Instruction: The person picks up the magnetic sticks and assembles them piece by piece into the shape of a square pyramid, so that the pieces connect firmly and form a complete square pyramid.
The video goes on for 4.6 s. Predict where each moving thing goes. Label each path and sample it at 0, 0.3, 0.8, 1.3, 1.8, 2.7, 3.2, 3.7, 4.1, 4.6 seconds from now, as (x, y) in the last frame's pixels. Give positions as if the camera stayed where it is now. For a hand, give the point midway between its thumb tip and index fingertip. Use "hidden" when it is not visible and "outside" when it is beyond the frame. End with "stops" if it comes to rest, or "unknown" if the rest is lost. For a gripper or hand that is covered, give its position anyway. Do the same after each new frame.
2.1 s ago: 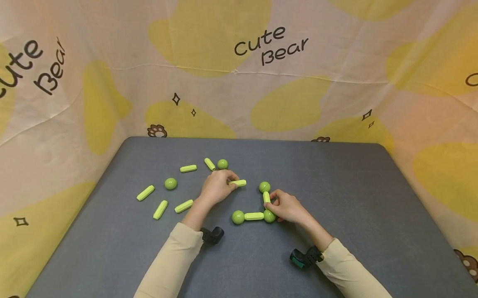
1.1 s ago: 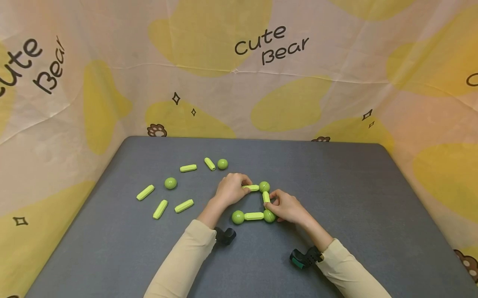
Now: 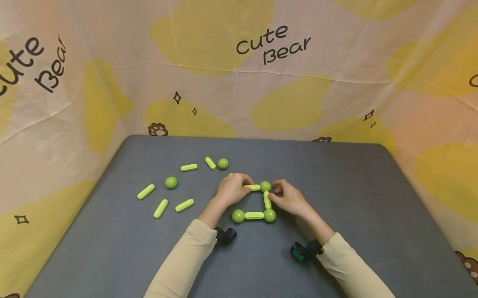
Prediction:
green magnetic ball: (223, 164) (223, 164) (223, 164) (223, 164) (224, 164) (224, 163) (225, 165) (229, 171) (233, 179) (239, 189)
left hand: (249, 187) (250, 187) (249, 187) (246, 185) (232, 168) (226, 162) (226, 164) (230, 169) (234, 178) (239, 188)

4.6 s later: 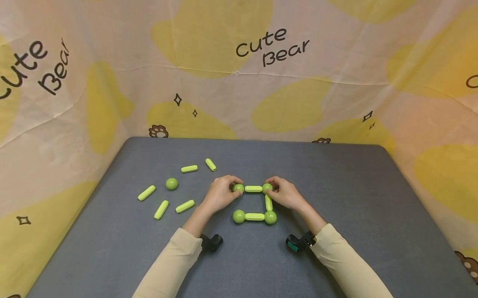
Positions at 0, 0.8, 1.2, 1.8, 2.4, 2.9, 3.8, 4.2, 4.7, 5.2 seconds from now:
lime green magnetic stick: (184, 206) (184, 206) (184, 206) (184, 206) (184, 206) (185, 206) (206, 202) (220, 200) (231, 200) (233, 199)
left hand: (239, 189) (241, 188) (236, 186) (204, 190) (186, 200) (185, 205) (205, 202) (219, 199) (230, 199) (232, 198)

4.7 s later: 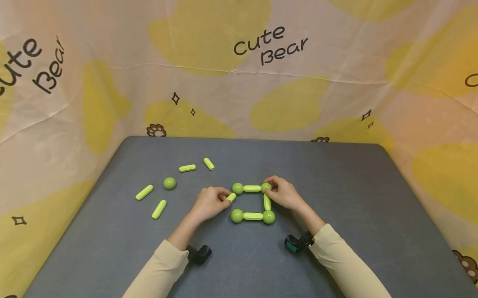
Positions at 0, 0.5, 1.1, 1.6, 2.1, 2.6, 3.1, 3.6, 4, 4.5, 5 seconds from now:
left hand: (228, 198) (230, 198) (234, 197) (235, 198) (235, 199) (236, 198) (228, 196) (193, 192) (164, 194) (157, 200) (158, 207)

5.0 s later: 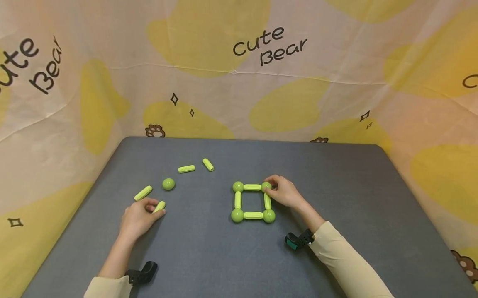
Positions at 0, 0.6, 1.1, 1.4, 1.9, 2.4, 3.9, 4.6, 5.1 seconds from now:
lime green magnetic stick: (158, 209) (164, 203) (186, 200) (201, 200) (223, 199) (238, 204) (238, 207) (238, 207) (242, 209)
left hand: (157, 208) (164, 201) (184, 199) (199, 200) (222, 200) (237, 204) (224, 189) (236, 183) (235, 186)
right hand: (262, 186) (262, 186) (262, 186) (262, 186) (262, 186) (262, 186) (269, 198) (265, 203) (265, 199)

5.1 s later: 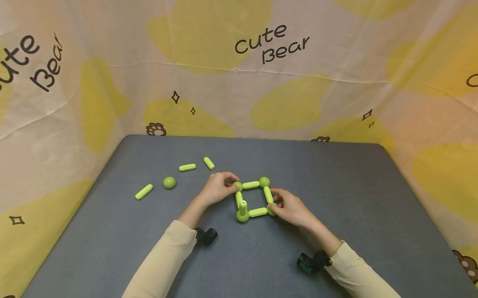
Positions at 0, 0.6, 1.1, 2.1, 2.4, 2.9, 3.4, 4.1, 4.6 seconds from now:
lime green magnetic stick: (251, 185) (246, 186) (244, 190) stops
green magnetic ball: (238, 186) (235, 194) (235, 202) stops
lime green magnetic stick: (240, 199) (243, 205) (248, 210) stops
lime green magnetic stick: (243, 208) (254, 210) (261, 212) stops
left hand: (237, 185) (234, 192) (233, 201) (214, 190) (194, 183) (149, 177) (139, 184) (143, 189) (143, 186)

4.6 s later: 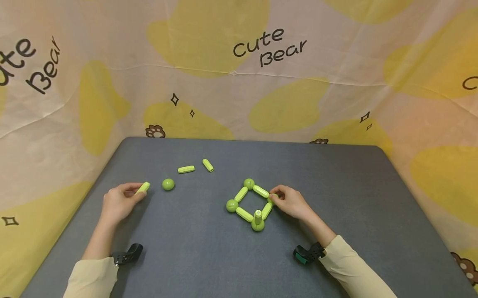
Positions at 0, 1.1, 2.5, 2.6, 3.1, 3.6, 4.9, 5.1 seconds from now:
lime green magnetic stick: (241, 194) (241, 194) (241, 194) (241, 194) (242, 194) (238, 199) (235, 204) (235, 203)
green magnetic ball: (232, 205) (232, 205) (232, 205) (232, 205) (233, 206) (233, 215) (236, 222) (236, 222)
lime green magnetic stick: (258, 217) (258, 217) (258, 217) (258, 217) (258, 217) (264, 217) (268, 212) (268, 211)
lime green magnetic stick: (142, 190) (198, 184) (232, 197) (232, 197) (233, 198) (232, 207) (235, 214) (235, 214)
left hand: (141, 189) (196, 185) (231, 199) (231, 200) (231, 204) (230, 213) (226, 192) (230, 190)

